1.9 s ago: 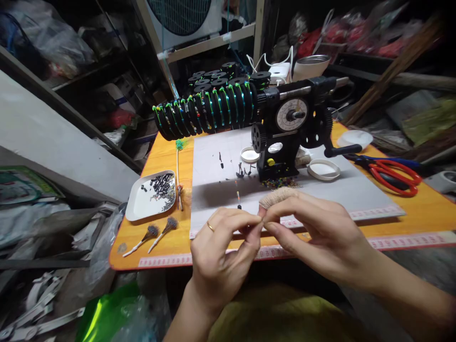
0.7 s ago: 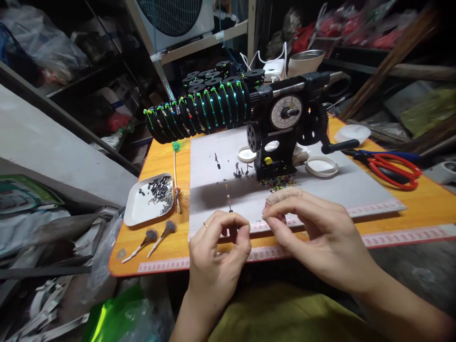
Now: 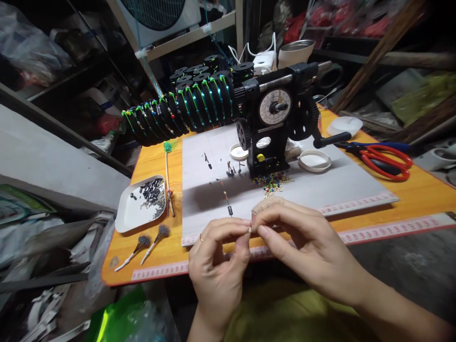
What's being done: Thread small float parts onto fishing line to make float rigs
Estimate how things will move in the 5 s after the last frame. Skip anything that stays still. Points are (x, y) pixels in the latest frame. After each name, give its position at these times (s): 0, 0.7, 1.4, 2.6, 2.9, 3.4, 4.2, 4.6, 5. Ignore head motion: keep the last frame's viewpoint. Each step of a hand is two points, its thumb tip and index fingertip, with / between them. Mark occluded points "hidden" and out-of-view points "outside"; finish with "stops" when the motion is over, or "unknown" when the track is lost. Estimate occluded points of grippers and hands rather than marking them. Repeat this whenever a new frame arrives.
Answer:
fishing line rig with black float parts: (229, 209) (234, 210) (237, 216) (244, 196) (244, 197) (242, 201) (255, 199) stops
left hand: (242, 234)/(249, 233) (251, 236)/(253, 241) (250, 241)/(247, 244) (234, 229)/(239, 232) stops
right hand: (261, 226)/(255, 237) (253, 236)/(253, 249) (270, 236)/(249, 242) (262, 225)/(256, 226) (261, 226)/(256, 225) (265, 224)/(261, 225) (275, 223)/(270, 223) stops

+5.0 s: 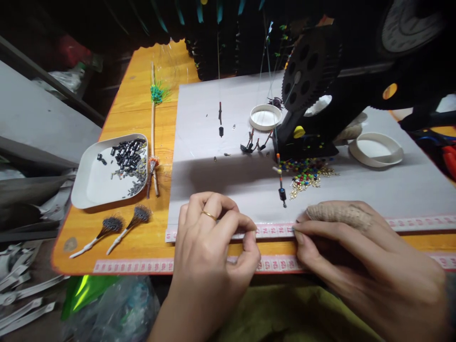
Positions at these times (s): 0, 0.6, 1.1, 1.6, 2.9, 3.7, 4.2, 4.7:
red-handled scissors: (450, 160) (450, 160) (450, 160) (450, 160) (450, 160) (450, 160) outside outside
fishing line rig with black float parts: (282, 194) (281, 215) (297, 222) (281, 230) (288, 231) (280, 209) (254, 206) (268, 210)
left hand: (239, 227)/(251, 233) (288, 293)/(297, 254) (322, 265)/(349, 279) (326, 266)/(344, 295) unknown
right hand: (300, 231)/(297, 232) (343, 304)/(344, 316) outside/(341, 333) outside (372, 303)/(360, 335) outside/(454, 183) outside outside/(343, 312)

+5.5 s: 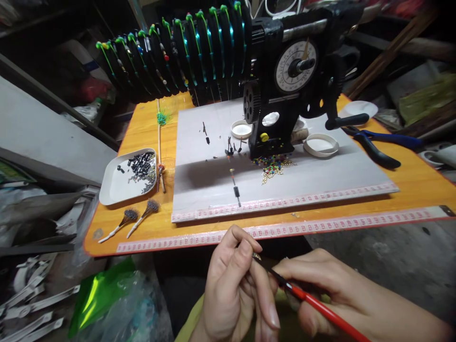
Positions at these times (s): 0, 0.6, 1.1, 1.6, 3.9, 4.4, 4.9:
red-handled scissors: (313, 304) (361, 217) (405, 137) stops
fishing line rig with black float parts: (237, 192) (238, 192) (236, 199) (222, 177) hidden hidden hidden
fishing line rig with black float parts: (207, 140) (207, 140) (207, 140) (207, 140) hidden (232, 158) (219, 166)
left hand: (241, 238)/(256, 254) (243, 238)/(258, 254) (256, 251)/(252, 257) (235, 208)/(250, 215) (143, 184)/(145, 187) (187, 220)/(181, 224) (215, 237)/(210, 235)

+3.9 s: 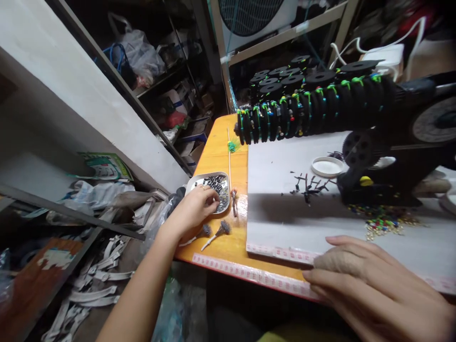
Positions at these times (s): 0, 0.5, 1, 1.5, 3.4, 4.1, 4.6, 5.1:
roller of black line spools: (310, 110) (310, 110) (310, 110) (310, 110) (310, 110) (289, 114) stops
fishing line rig with black float parts: hidden (334, 202) (319, 208) (321, 209) (311, 207) stops
left hand: (216, 202)/(218, 206) (282, 259)/(283, 263) (342, 299)/(332, 294) (344, 297)/(329, 286) (354, 329)/(360, 341) (348, 328)/outside (337, 308)/(335, 303) (336, 300)/(331, 289)
right hand: (324, 283)/(307, 280) (341, 283)/(339, 297) (354, 314)/outside (358, 318)/outside (366, 253)/(342, 240) (283, 91)/(304, 110) (408, 248)/(384, 235) (409, 291)/(374, 270)

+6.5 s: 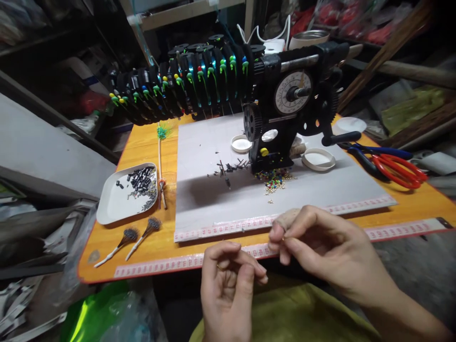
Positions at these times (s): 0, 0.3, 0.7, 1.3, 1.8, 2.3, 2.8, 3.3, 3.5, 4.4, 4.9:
fishing line rig with black float parts: (228, 182) (222, 187) (222, 191) (220, 189) (221, 189) (227, 199) (235, 202) (232, 202) (229, 189) (242, 191) (234, 202)
left hand: (247, 260)/(238, 250) (250, 265)/(240, 255) (253, 275)/(237, 259) (245, 285)/(234, 272) (255, 283)/(258, 277) (253, 259)/(260, 258) (256, 266)/(238, 246) (260, 263)/(279, 253) (244, 243)/(260, 242) (254, 230)/(277, 229) (254, 229)/(270, 229)
right hand: (281, 239)/(290, 248) (267, 253)/(259, 261) (263, 267)/(261, 263) (281, 277)/(260, 270) (278, 278)/(266, 291) (274, 263)/(272, 273) (260, 255)/(263, 250) (253, 242)/(262, 239) (258, 229)/(256, 228) (283, 235)/(290, 228) (274, 223)/(289, 207)

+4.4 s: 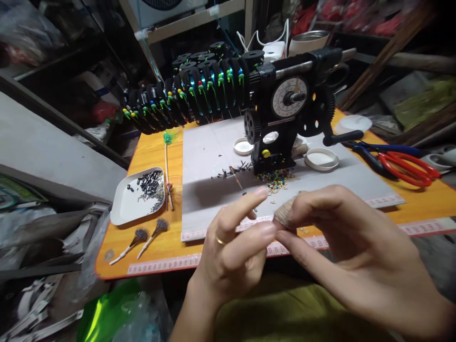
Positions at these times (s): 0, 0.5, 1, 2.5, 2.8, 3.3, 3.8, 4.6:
fishing line rig with black float parts: (242, 192) (234, 202) (225, 201) (225, 188) (218, 191) (224, 187) (227, 191) (221, 190)
left hand: (255, 229)/(272, 226) (254, 228)/(269, 227) (243, 225)/(251, 228) (242, 213)/(248, 221) (243, 216)/(250, 215) (236, 214)/(240, 220) (236, 207)/(234, 218) (236, 214)/(242, 215)
right hand: (282, 234)/(287, 226) (273, 221)/(285, 206) (276, 224)/(269, 224) (258, 216)/(255, 223) (258, 212)/(257, 224) (251, 212)/(243, 220) (259, 210)/(243, 208) (259, 210)/(252, 211)

